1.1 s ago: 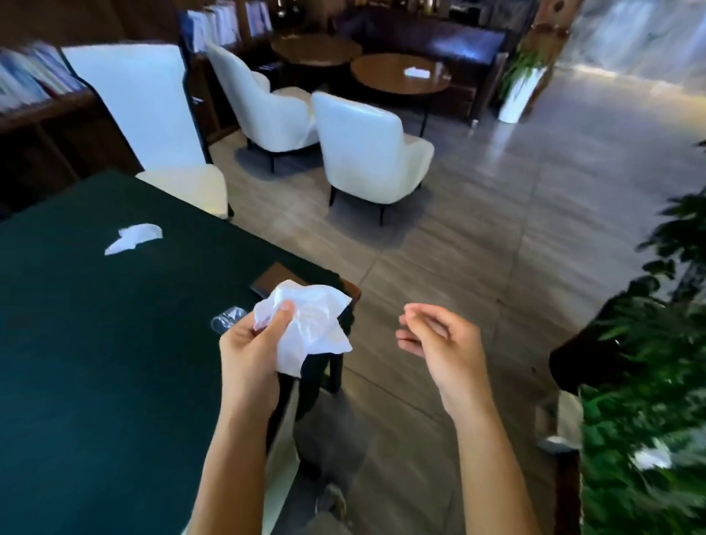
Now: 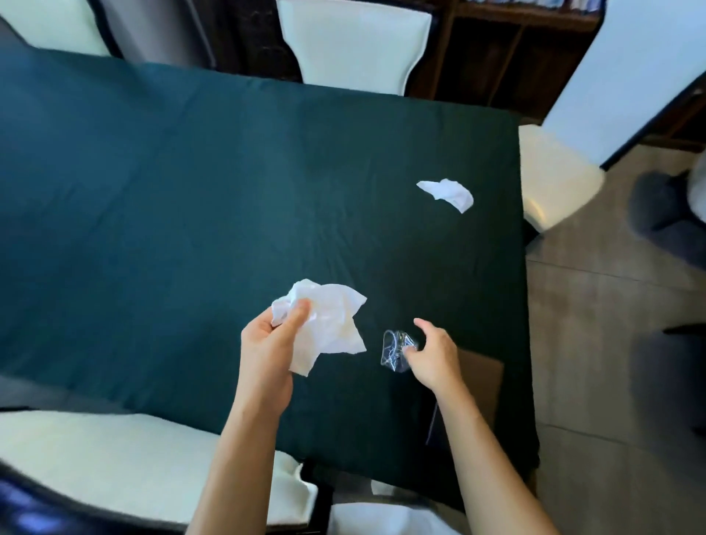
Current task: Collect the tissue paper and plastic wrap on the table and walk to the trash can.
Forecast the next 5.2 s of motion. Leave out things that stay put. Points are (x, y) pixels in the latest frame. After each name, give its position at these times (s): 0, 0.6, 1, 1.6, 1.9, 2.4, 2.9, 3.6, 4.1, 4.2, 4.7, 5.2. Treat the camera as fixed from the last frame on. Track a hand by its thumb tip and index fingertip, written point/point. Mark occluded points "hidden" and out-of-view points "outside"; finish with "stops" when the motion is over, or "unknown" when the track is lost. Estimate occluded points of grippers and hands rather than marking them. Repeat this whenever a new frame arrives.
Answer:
large white tissue bundle: (322, 322) (359, 307) (402, 268) (393, 236) (375, 235) (326, 237) (55, 374) outside outside outside outside outside
crumpled clear plastic: (397, 350) (412, 281) (423, 245) (397, 209) (376, 209) (318, 207) outside outside outside outside outside outside
small crumpled white tissue: (448, 193) (448, 193) (448, 193) (448, 193) (440, 187) (350, 227) hidden hidden hidden hidden hidden hidden
left hand: (305, 302)/(316, 312) (343, 295)/(353, 299) (387, 241)/(414, 249) (388, 226)/(394, 224) (368, 226)/(373, 225) (318, 227)/(328, 228) (5, 370)/(49, 357) outside outside outside outside outside
right hand: (407, 348)/(417, 322) (423, 282)/(422, 273) (421, 249)/(426, 258) (412, 208)/(414, 213) (445, 210)/(448, 198) (346, 232)/(339, 225) (71, 296)/(48, 320) outside outside outside outside outside

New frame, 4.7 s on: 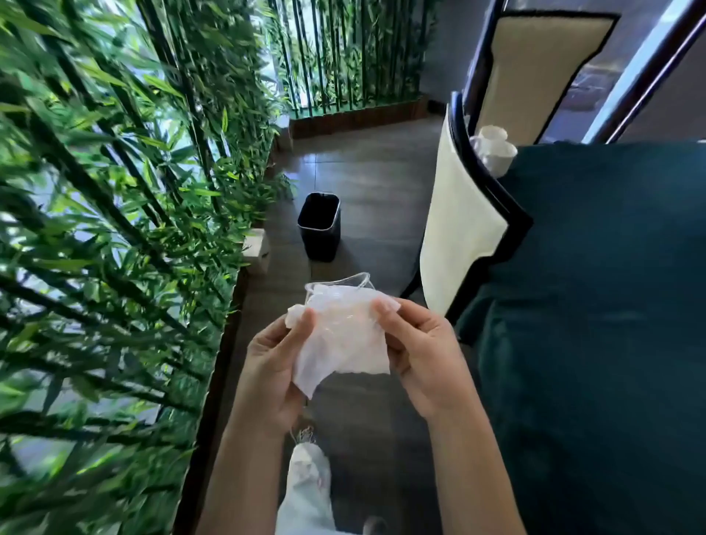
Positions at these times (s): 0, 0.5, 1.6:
large white tissue bundle: (341, 334) (275, 160) (315, 179)
crumpled clear plastic: (340, 285) (277, 126) (314, 170)
left hand: (321, 313)/(334, 309) (255, 145)/(271, 146) (308, 179)/(311, 177)
right hand: (378, 305)/(359, 299) (297, 134)/(288, 142) (324, 173)/(320, 173)

